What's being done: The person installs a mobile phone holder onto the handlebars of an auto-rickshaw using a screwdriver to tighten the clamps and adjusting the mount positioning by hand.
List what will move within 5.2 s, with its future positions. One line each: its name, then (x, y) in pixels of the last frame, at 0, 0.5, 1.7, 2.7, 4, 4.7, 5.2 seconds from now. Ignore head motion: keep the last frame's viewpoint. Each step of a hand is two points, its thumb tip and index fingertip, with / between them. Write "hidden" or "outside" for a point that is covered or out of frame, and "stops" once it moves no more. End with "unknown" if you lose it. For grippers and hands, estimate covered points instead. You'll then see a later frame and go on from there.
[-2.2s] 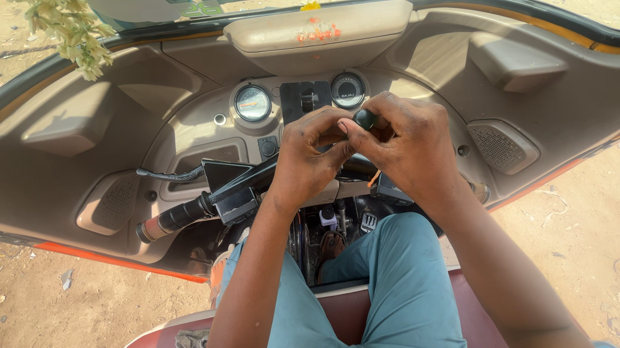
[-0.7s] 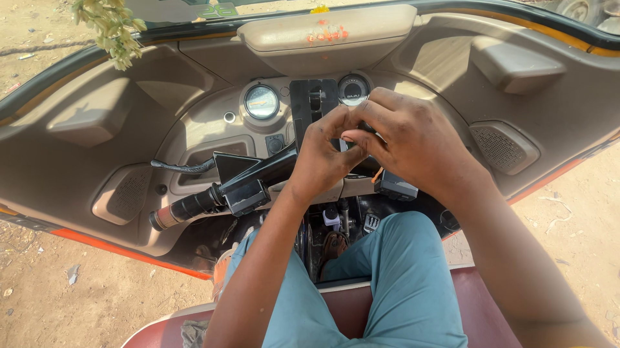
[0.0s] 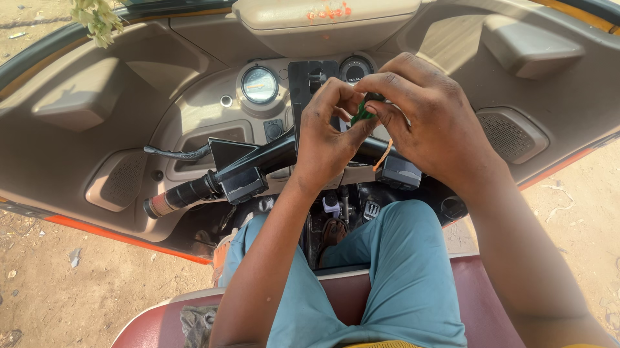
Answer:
green-handled screwdriver: (363, 112) (357, 108) (364, 104) (368, 108) (355, 129) (368, 113) (363, 127)
left hand: (384, 114)/(367, 102) (378, 109)/(356, 105) (385, 125)/(352, 109) (376, 134)/(372, 119) (378, 120)/(360, 115) (376, 129)/(371, 112) (383, 135)/(378, 109)
right hand: (370, 105)/(364, 85) (350, 106)/(361, 79) (359, 122)/(361, 85) (383, 123)/(353, 115) (362, 123)/(367, 110) (379, 127)/(365, 104) (374, 128)/(353, 106)

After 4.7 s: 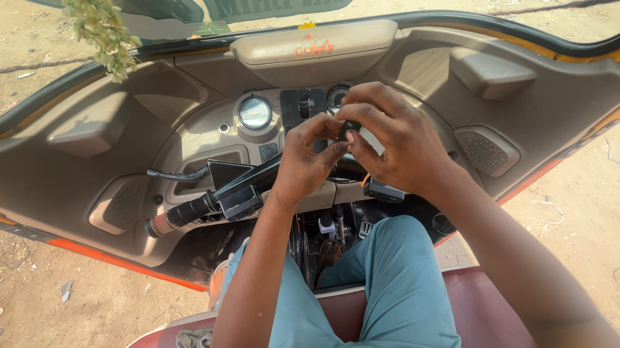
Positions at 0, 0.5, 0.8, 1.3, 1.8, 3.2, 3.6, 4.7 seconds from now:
green-handled screwdriver: (347, 131) (343, 143) (338, 145) (355, 140) (383, 129) (398, 112) (398, 125) (352, 101)
black phone holder: (302, 122) (302, 122) (302, 122) (308, 132) (305, 129) (311, 137) stops
left hand: (356, 146)/(350, 131) (361, 151)/(357, 129) (349, 150)/(355, 139) (300, 129)/(289, 142) (290, 117)/(287, 133) (312, 199)/(282, 142) (321, 184)/(289, 143) (274, 165)/(281, 137)
right hand: (356, 143)/(343, 124) (352, 144)/(332, 125) (343, 143)/(339, 129) (353, 133)/(358, 120) (393, 113)/(402, 103) (420, 95)/(429, 95) (423, 115)/(430, 111) (372, 90)/(377, 87)

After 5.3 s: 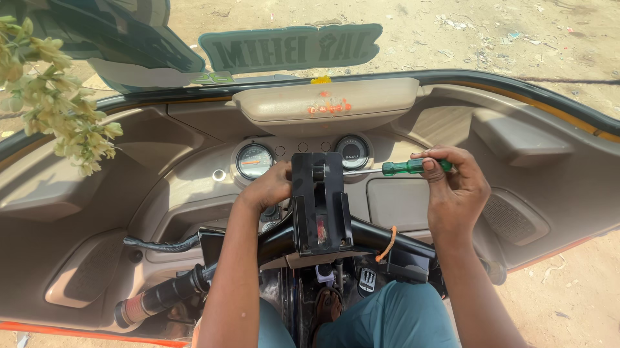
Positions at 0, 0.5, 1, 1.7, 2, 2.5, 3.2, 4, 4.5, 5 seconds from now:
green-handled screwdriver: (397, 168) (409, 185) (379, 183) (345, 180) (334, 180) (336, 216) (335, 188) (325, 166) (329, 198) (330, 174)
black phone holder: (321, 203) (321, 198) (321, 199) (325, 203) (327, 203) (322, 223) (325, 218) (322, 209) (319, 213) (323, 206)
left hand: (312, 182)/(314, 178) (310, 175)/(307, 160) (311, 175)/(308, 169) (310, 176)/(313, 170) (310, 175)/(314, 167) (301, 191)/(314, 184) (293, 190)/(312, 180) (294, 181)/(314, 173) (312, 170)/(321, 171) (300, 155)/(321, 164)
right hand: (425, 159)/(431, 154) (452, 186)/(465, 180) (325, 175)/(326, 164) (306, 184)/(335, 173) (314, 186)/(329, 171) (333, 230)/(342, 218) (332, 192)/(347, 186) (307, 173)/(326, 161) (315, 219)/(336, 196) (317, 180)/(340, 171)

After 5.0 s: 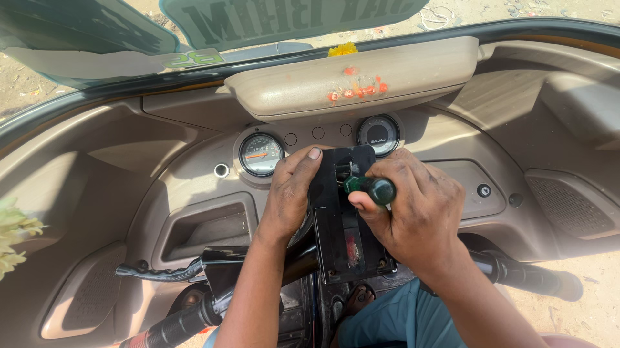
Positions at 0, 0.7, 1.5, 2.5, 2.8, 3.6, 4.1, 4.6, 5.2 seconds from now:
green-handled screwdriver: (362, 185) (356, 213) (382, 211) (371, 207) (371, 210) (366, 179) (362, 168) (357, 178) hidden
black phone holder: (347, 215) (343, 219) (350, 217) (347, 221) (346, 220) (351, 209) (358, 216) (356, 224) (350, 219)
left hand: (315, 150)/(343, 157) (320, 163)/(340, 172) (317, 156)/(341, 164) (320, 163)/(346, 171) (320, 161)/(348, 168) (308, 162)/(338, 152) (341, 173)/(371, 135) (380, 208)/(382, 171) (353, 222)/(366, 205)
right hand: (345, 195)/(376, 177) (347, 244)/(375, 211) (389, 251)/(396, 199) (362, 227)/(381, 198) (366, 229)/(388, 203) (352, 177)/(369, 163) (355, 180)/(353, 164) (360, 185)/(345, 165) (374, 165)/(361, 158)

